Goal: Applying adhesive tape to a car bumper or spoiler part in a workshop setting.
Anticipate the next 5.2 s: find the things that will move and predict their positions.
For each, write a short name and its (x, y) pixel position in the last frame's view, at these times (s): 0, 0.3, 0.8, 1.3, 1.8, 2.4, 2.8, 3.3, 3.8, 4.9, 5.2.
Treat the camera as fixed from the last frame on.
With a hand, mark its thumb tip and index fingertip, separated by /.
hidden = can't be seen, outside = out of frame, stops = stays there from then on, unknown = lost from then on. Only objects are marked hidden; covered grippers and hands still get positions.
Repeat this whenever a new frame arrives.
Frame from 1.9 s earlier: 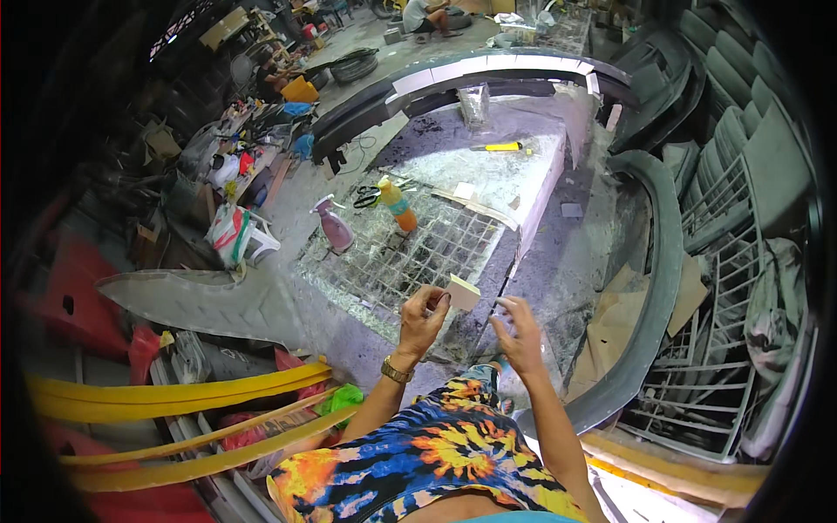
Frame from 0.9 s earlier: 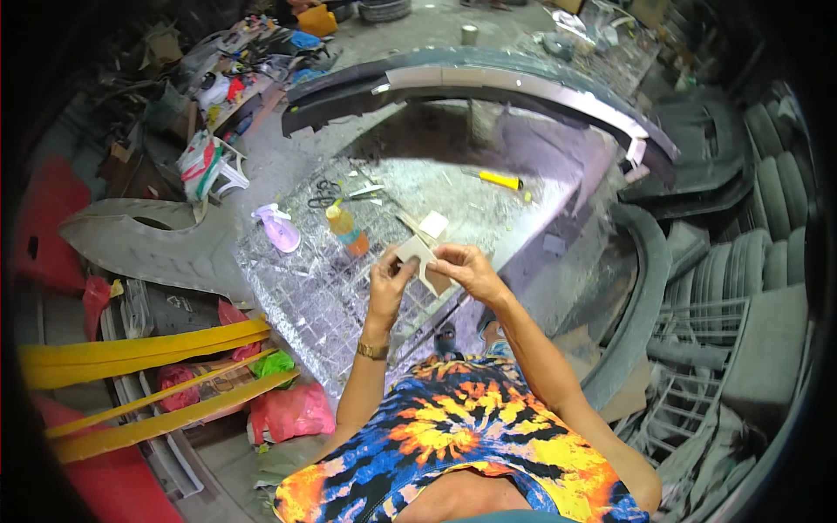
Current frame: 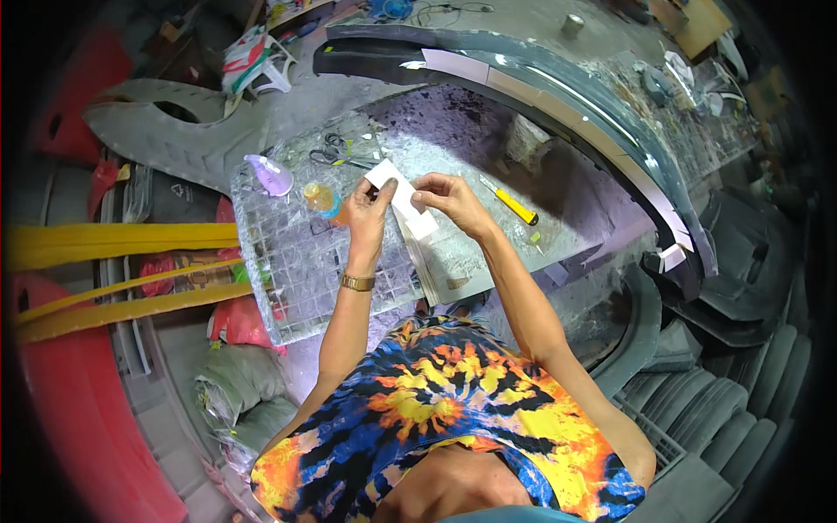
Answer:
white and brown cardboard piece: (396, 190) (391, 192) (380, 203) (385, 140) (406, 88) (391, 91) (412, 107) (427, 147) (414, 96) (415, 85) (421, 84)
left hand: (394, 182)/(393, 176) (389, 190)/(387, 178) (374, 199)/(377, 189) (391, 147)/(389, 155) (407, 98)/(404, 101) (399, 95)/(395, 99) (403, 121)/(406, 113) (412, 160)/(413, 143) (411, 104)/(407, 114) (407, 95)/(406, 93) (413, 93)/(412, 90)
right hand: (415, 197)/(411, 194) (413, 194)/(413, 187) (402, 223)/(405, 217) (435, 215)/(438, 208) (462, 279)/(461, 275) (454, 273)/(455, 271) (467, 252)/(467, 249) (446, 163)/(447, 167) (447, 140)/(445, 137) (470, 225)/(469, 223) (472, 225)/(471, 224)

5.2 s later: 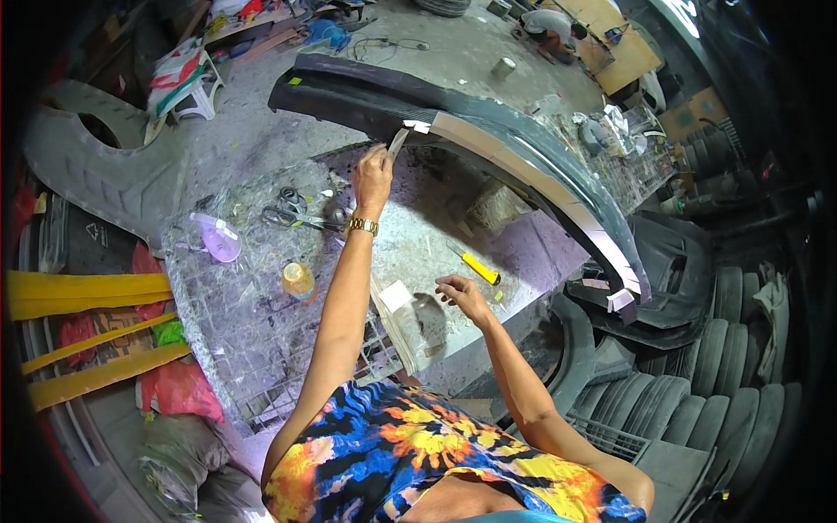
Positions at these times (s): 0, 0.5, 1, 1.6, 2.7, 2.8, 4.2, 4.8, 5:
white and brown cardboard piece: (396, 144) (389, 144) (372, 152) (348, 147) (392, 140) (393, 140) (391, 139) (366, 136) (381, 140)
left hand: (388, 153)/(385, 149) (384, 153)/(381, 152) (374, 153)/(364, 154) (347, 153)/(343, 156) (383, 149)/(382, 144) (383, 149)/(382, 144) (383, 148)/(381, 144) (367, 141)/(362, 136) (374, 144)/(371, 137)
right hand: (441, 286)/(437, 284) (440, 291)/(436, 289) (425, 293)/(422, 292) (433, 307)/(430, 306) (438, 305)/(434, 303) (438, 305)/(434, 303) (436, 305)/(431, 304) (424, 298)/(421, 298) (431, 301)/(428, 302)

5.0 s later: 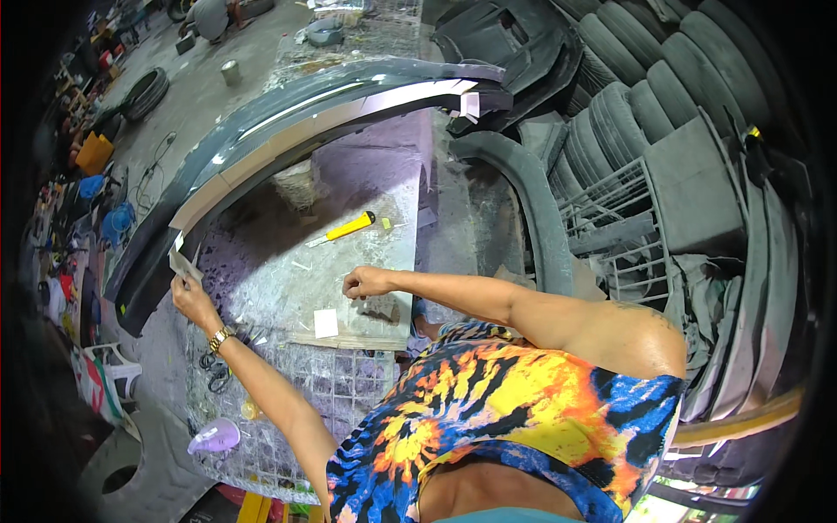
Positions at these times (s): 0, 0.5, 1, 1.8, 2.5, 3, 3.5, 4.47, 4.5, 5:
white and brown cardboard piece: (184, 267) (189, 255) (190, 257) (187, 261) (189, 261) (188, 261) (190, 269) (287, 390) (283, 387) (320, 372)
left hand: (184, 277)/(179, 273) (192, 266)/(189, 266) (192, 269)/(188, 266) (191, 271)/(187, 269) (193, 272)/(189, 270) (190, 271)/(185, 269) (194, 280)/(192, 281) (296, 395)/(295, 395) (293, 392)/(290, 392) (326, 385)/(327, 386)
right hand: (346, 296)/(347, 297) (356, 291)/(355, 291) (354, 292)/(354, 293) (355, 293)/(355, 293) (355, 294)/(354, 294) (356, 293)/(357, 294) (362, 296)/(362, 298) (354, 337)/(353, 334) (353, 333)/(352, 331) (254, 313)/(247, 307)

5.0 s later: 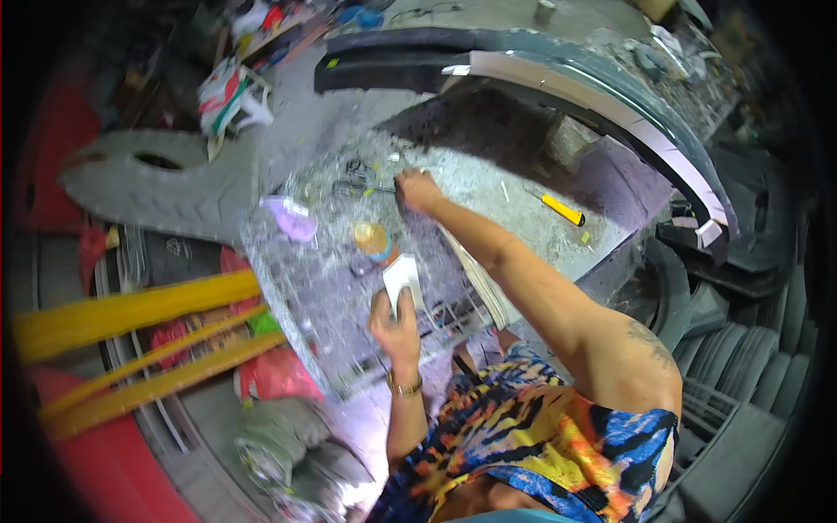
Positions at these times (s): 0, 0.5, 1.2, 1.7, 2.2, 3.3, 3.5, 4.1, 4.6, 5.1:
white and brown cardboard piece: (403, 282) (375, 286) (457, 259) (442, 281) (412, 290) (422, 287) (423, 284) (429, 277) (444, 257) (418, 252)
black-handled scissors: (370, 186) (415, 186) (474, 259) (469, 264) (483, 271) (476, 288) (477, 284) (484, 281) (513, 264) (519, 275)
left hand: (396, 294)/(395, 295) (376, 294)/(376, 291) (460, 269)/(457, 264) (447, 283)/(443, 279) (420, 289)/(412, 275) (431, 278)/(430, 269) (434, 276)/(431, 267) (442, 271)/(440, 260) (453, 255)/(448, 246) (423, 264)/(409, 240)
right hand: (398, 196)/(397, 187) (435, 206)/(442, 196) (479, 289)/(477, 283) (487, 243)/(476, 240) (510, 252)/(497, 247) (492, 329)/(502, 306) (493, 326)/(506, 305) (495, 322)/(513, 304) (520, 301)/(524, 290) (541, 312)/(547, 290)

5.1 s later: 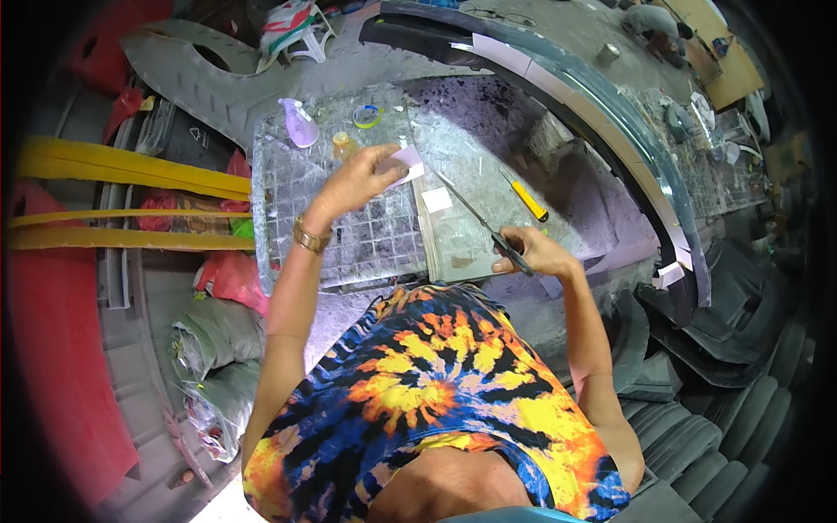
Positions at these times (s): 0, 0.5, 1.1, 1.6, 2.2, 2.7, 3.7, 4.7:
white and brown cardboard piece: (405, 165) (387, 180) (386, 180) (389, 176) (393, 158) (414, 169) (428, 172) (427, 175)
black-handled scissors: (488, 229) (498, 210) (497, 204) (495, 200) (513, 210) (520, 227) stops
left hand: (405, 174)/(403, 154) (387, 189)/(393, 177) (379, 189)/(374, 192) (383, 184)/(377, 187) (398, 167)/(396, 155) (424, 170)/(425, 162) (438, 173)/(439, 166) (437, 178)/(437, 168)
right hand: (495, 270)/(509, 255) (535, 251)/(540, 228) (533, 242)/(545, 221) (531, 239)/(547, 219) (526, 245)/(534, 227) (478, 183)/(478, 176) (461, 166)/(456, 170) (460, 175)/(460, 180)

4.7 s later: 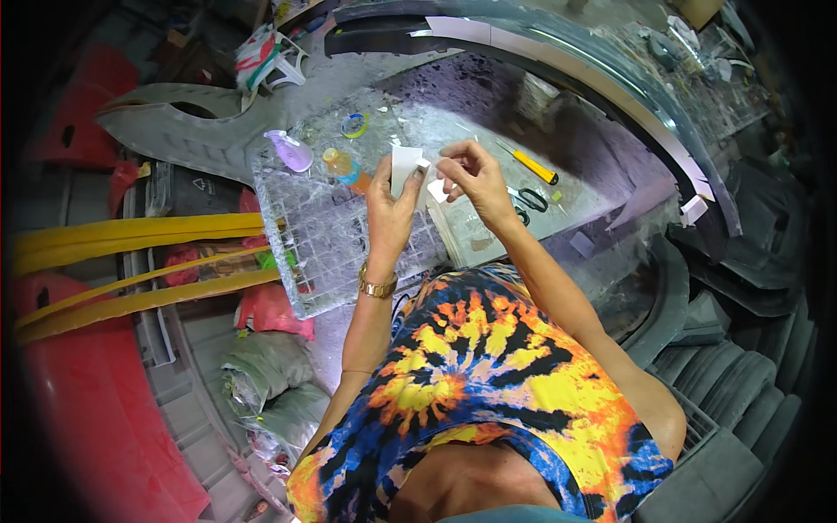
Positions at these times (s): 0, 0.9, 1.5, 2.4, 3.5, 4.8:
white and brown cardboard piece: (408, 171) (418, 186) (420, 179) (428, 193) (429, 202) (432, 185)
left hand: (418, 172)/(416, 162) (409, 179)/(408, 163) (413, 185)/(416, 170) (416, 179)/(418, 173) (415, 192)/(413, 188) (429, 184)/(426, 173)
right hand: (440, 162)/(443, 167) (429, 179)/(433, 177) (435, 176)/(440, 172) (438, 183)/(440, 180) (430, 189)/(433, 188) (444, 186)/(447, 177)

